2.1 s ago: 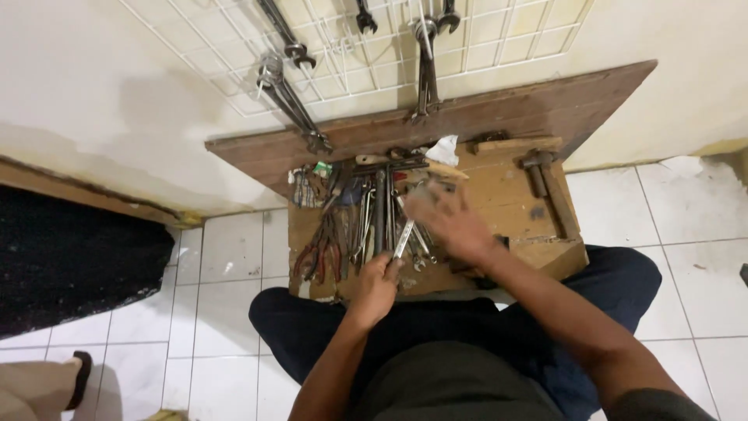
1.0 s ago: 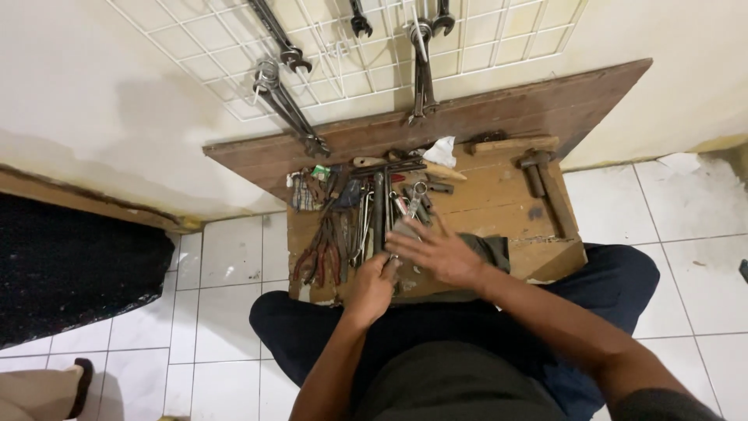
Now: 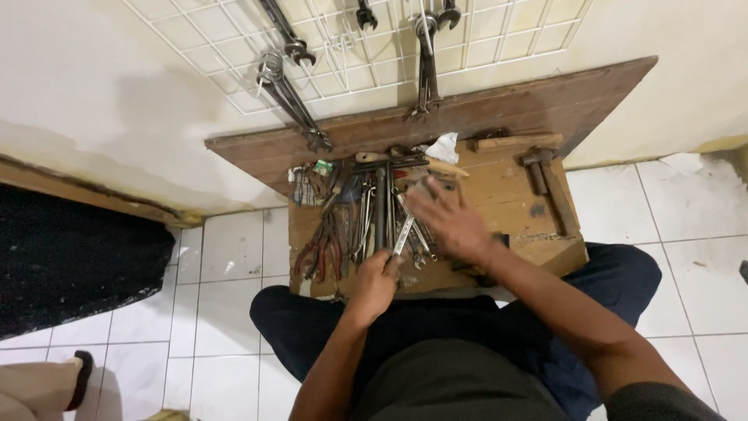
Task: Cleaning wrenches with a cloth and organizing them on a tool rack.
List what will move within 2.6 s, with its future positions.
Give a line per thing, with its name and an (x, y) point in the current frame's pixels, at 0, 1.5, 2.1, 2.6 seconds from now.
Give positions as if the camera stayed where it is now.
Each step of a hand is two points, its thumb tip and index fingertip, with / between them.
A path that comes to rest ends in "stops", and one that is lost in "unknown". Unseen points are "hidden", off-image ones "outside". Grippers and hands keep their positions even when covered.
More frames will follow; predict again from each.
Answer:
small brown sandpaper piece: (421, 194) (418, 205) (424, 191) (417, 212)
right hand: (430, 202)/(427, 191) (422, 232)/(393, 219) (431, 218)/(405, 198) (421, 245)/(394, 226)

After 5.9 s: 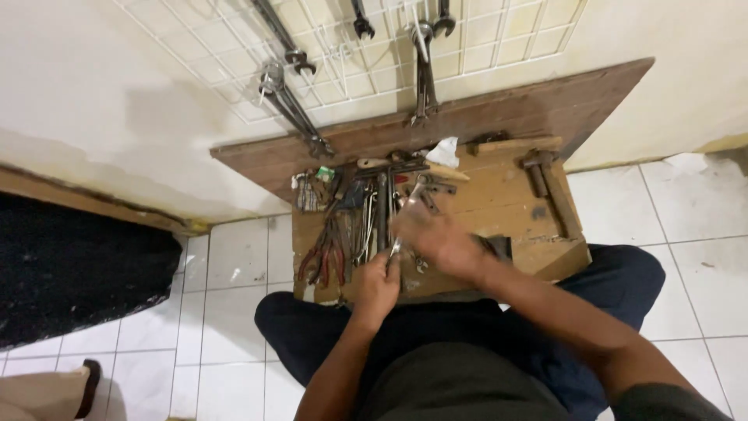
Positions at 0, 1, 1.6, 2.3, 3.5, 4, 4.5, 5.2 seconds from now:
small brown sandpaper piece: (413, 219) (416, 217) (416, 207) (415, 206) (413, 207) (410, 218) (401, 231) (403, 235)
right hand: (412, 234)/(395, 218) (427, 234)/(393, 224) (419, 235)/(388, 221) (422, 237)/(389, 222) (424, 233)/(390, 219) (415, 240)/(387, 229) (417, 239)/(381, 229) (404, 256)/(384, 236)

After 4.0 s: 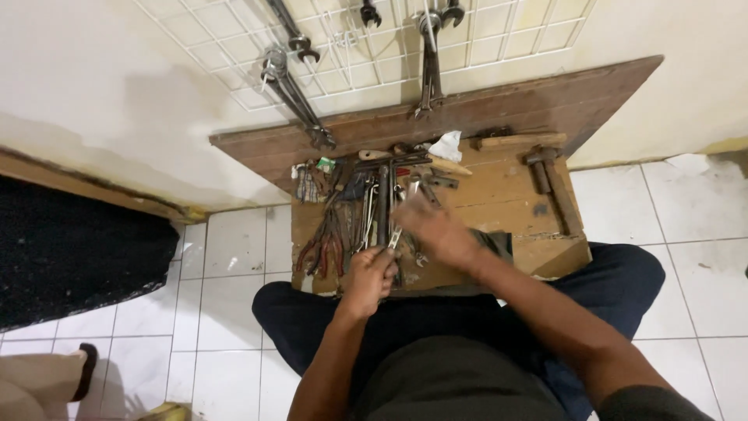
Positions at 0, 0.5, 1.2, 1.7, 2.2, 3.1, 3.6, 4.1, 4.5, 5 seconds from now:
silver ring wrench: (396, 234) (396, 231) (398, 233) (397, 233) (401, 233) (403, 235) (404, 236) (402, 240) (401, 241) (386, 218)
small brown sandpaper piece: (413, 212) (403, 225) (405, 228) (413, 211) (424, 194) (419, 208) (422, 204) (424, 194) (433, 185) (412, 230)
left hand: (390, 252)/(401, 256) (390, 252)/(398, 260) (391, 253)/(401, 259) (392, 250)/(400, 258) (393, 251)/(402, 261) (399, 245)/(407, 257) (398, 249)/(408, 254) (396, 252)/(405, 257) (391, 252)/(398, 259) (409, 226)/(407, 226)
right hand: (417, 233)/(389, 222) (419, 233)/(383, 223) (406, 250)/(386, 230) (423, 234)/(393, 212) (425, 204)/(399, 193) (418, 224)/(397, 214) (426, 226)/(403, 208) (423, 225)/(401, 209) (432, 203)/(416, 192) (411, 240)/(409, 236)

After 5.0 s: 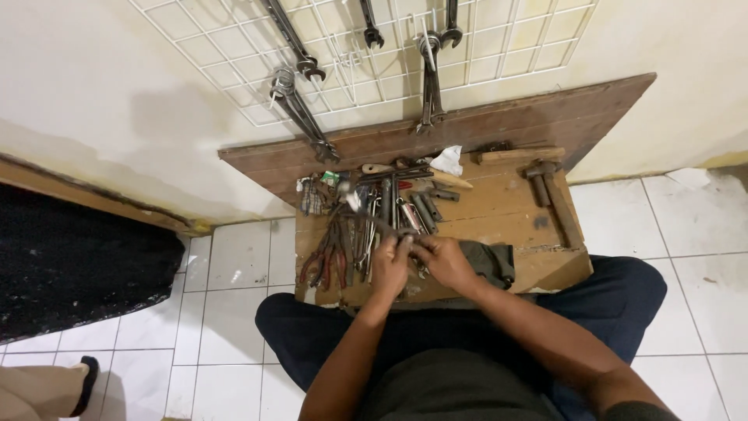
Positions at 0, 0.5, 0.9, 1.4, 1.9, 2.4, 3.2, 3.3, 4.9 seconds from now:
silver ring wrench: (388, 229) (402, 238) (414, 236) stops
small brown sandpaper piece: (414, 242) (417, 219) (412, 239) (438, 195) (419, 241) (441, 190) (427, 211) (410, 243) (434, 192)
left hand: (410, 238)/(409, 238) (394, 246)/(400, 245) (398, 255)/(404, 262) (398, 261)/(405, 266) (397, 265)/(404, 269) (397, 267)/(408, 272) stops
right hand: (412, 252)/(410, 248) (431, 238)/(407, 224) (428, 248)/(399, 235) (443, 223)/(415, 206) (427, 249)/(403, 236) (441, 214)/(418, 190) (431, 231)/(408, 211) (418, 258)/(396, 239) (433, 215)/(413, 198)

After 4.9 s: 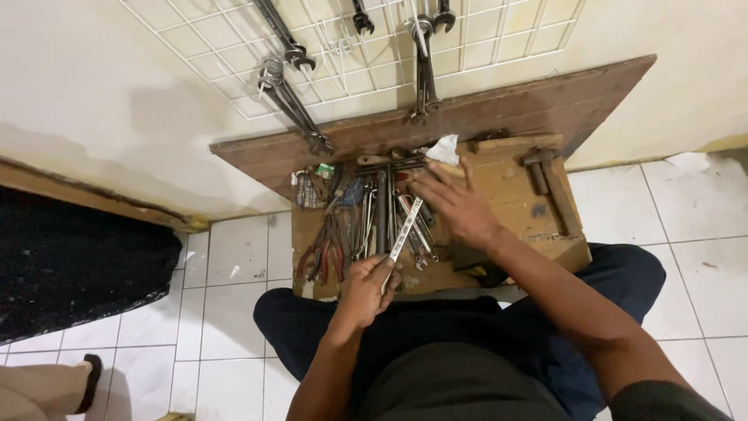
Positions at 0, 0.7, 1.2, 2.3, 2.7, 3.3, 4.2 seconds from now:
silver ring wrench: (404, 232) (405, 229) (409, 229) (409, 213) (401, 219) (399, 219) (403, 224)
small brown sandpaper piece: (428, 182) (432, 179) (404, 231) (410, 214) (399, 231) (406, 209) (426, 182)
left hand: (390, 260)/(399, 268) (391, 260)/(400, 267) (393, 259)/(402, 263) (401, 249)/(406, 255) (389, 252)/(397, 261) stops
right hand: (427, 206)/(406, 189) (432, 203)/(412, 183) (409, 233)/(389, 231) (425, 209)/(415, 188) (413, 245)/(390, 226) (418, 224)/(393, 207) (436, 202)/(408, 189)

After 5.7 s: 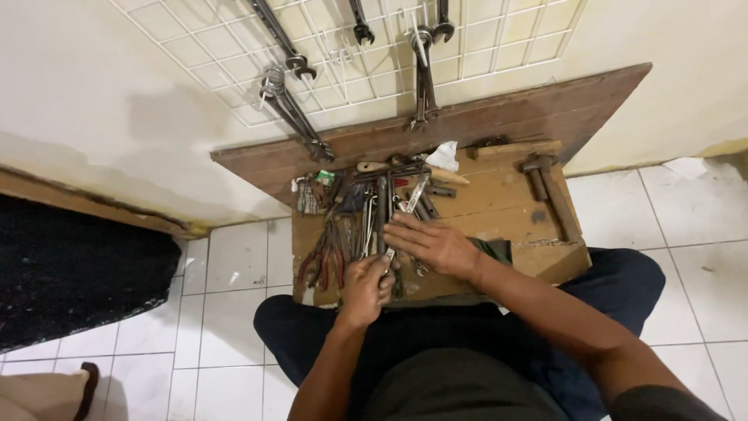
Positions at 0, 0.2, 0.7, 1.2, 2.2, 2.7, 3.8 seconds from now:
silver ring wrench: (401, 228) (374, 212) (388, 213) (389, 211) (430, 222) (427, 228) (418, 239)
small brown sandpaper piece: (401, 230) (455, 190) (457, 213) stops
dark green and yellow cloth: (492, 254) (492, 254) (492, 254) (475, 246) (486, 206) stops
left hand: (387, 260)/(397, 266) (366, 247)/(377, 257) (379, 249)/(390, 252) (382, 240)/(390, 246) (418, 254)/(425, 263) (425, 261)/(419, 272) (408, 262)/(413, 276)
right hand: (417, 237)/(387, 230) (461, 199)/(450, 185) (463, 207)/(465, 196) (480, 252)/(482, 242) (422, 185)/(425, 197) (437, 178)/(428, 189) (431, 206)/(415, 206)

